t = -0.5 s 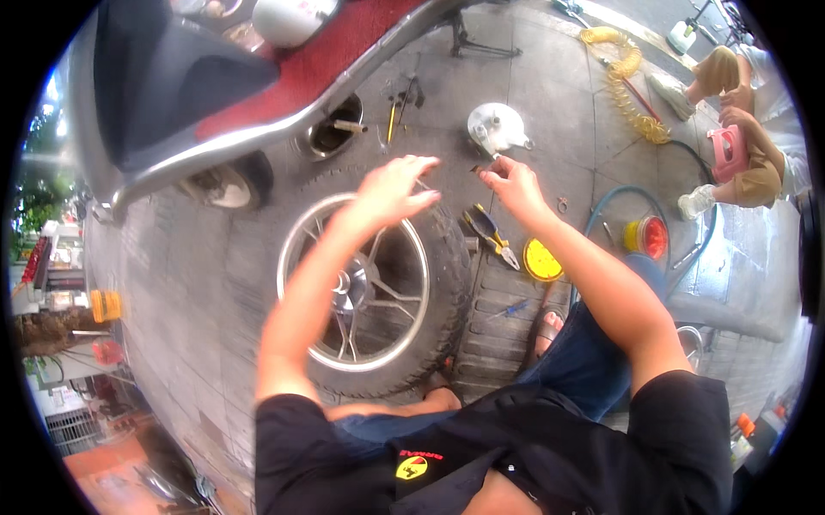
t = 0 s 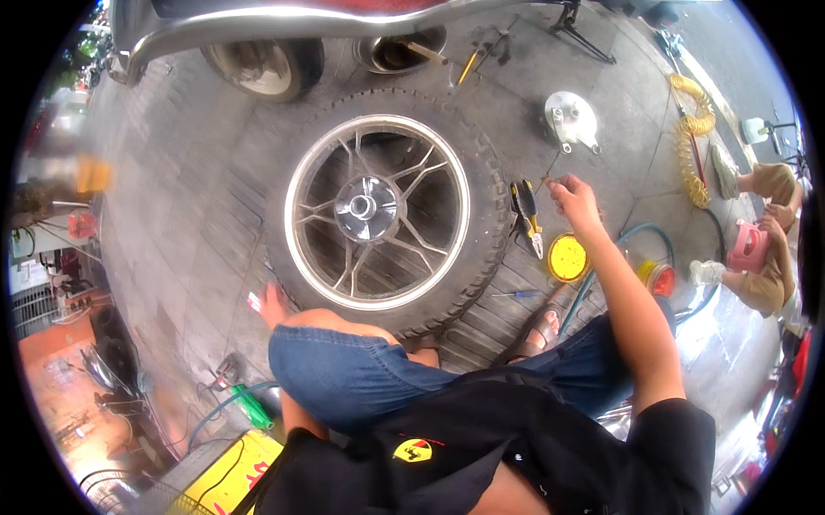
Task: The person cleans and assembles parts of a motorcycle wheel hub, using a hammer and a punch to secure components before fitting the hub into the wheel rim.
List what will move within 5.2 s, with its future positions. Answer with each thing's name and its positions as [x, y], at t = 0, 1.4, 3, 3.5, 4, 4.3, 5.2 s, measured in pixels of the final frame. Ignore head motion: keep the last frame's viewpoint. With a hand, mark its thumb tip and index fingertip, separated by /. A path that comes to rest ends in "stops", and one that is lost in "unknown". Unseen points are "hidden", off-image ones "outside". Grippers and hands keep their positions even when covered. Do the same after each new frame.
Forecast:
motorcycle wheel with tire: [380, 212] [360, 211] [368, 207] [360, 208] [343, 202] [360, 169] [315, 191]
left hand: [272, 283]/[270, 283] [295, 302]/[303, 301] [315, 314]/[322, 315] [312, 310]/[329, 305] [227, 301]/[264, 286] [198, 277]/[239, 257] [225, 307]/[253, 284]
right hand: [553, 186]/[553, 187] [527, 219]/[534, 196] [501, 217]/[513, 186] [491, 244]/[493, 213] [485, 239]/[477, 208] [444, 190]/[438, 169] [477, 167]/[476, 146]

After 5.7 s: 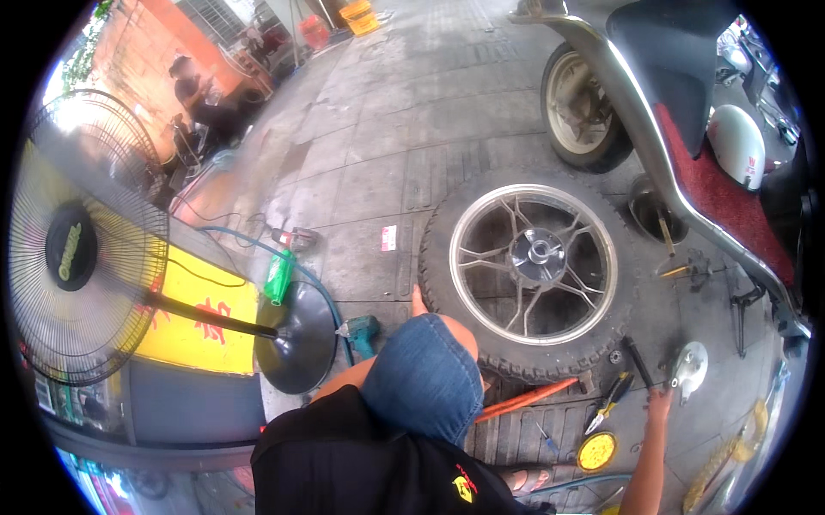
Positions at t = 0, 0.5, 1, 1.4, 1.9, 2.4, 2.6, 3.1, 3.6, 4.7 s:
motorcycle wheel with tire: [531, 273] [527, 252] [532, 261] [542, 269] [553, 272] [548, 270] stops
orange-handled hammer: [535, 394] [539, 382] [562, 414] [580, 413] [610, 399] [589, 416] [589, 416] [589, 416] [589, 416] hidden
black metal punch rod: [638, 363] [662, 349] stops
left hand: [435, 274]/[453, 277] [419, 253]/[444, 258] [420, 268]/[435, 271] [433, 295]/[449, 295] [456, 279]/[470, 295] [432, 276]/[453, 294] [436, 275]/[454, 297] [436, 257]/[441, 266] [479, 241]/[490, 220] [615, 345]/[612, 344]
right hand: [655, 389]/[665, 382] [568, 396]/[573, 375] [565, 409]/[569, 393] [565, 425]/[575, 405] [580, 436]/[596, 409] [558, 414]/[565, 396] [556, 403]/[568, 389] [589, 377]/[599, 375] [589, 346]/[608, 346] [631, 321]/[640, 327]

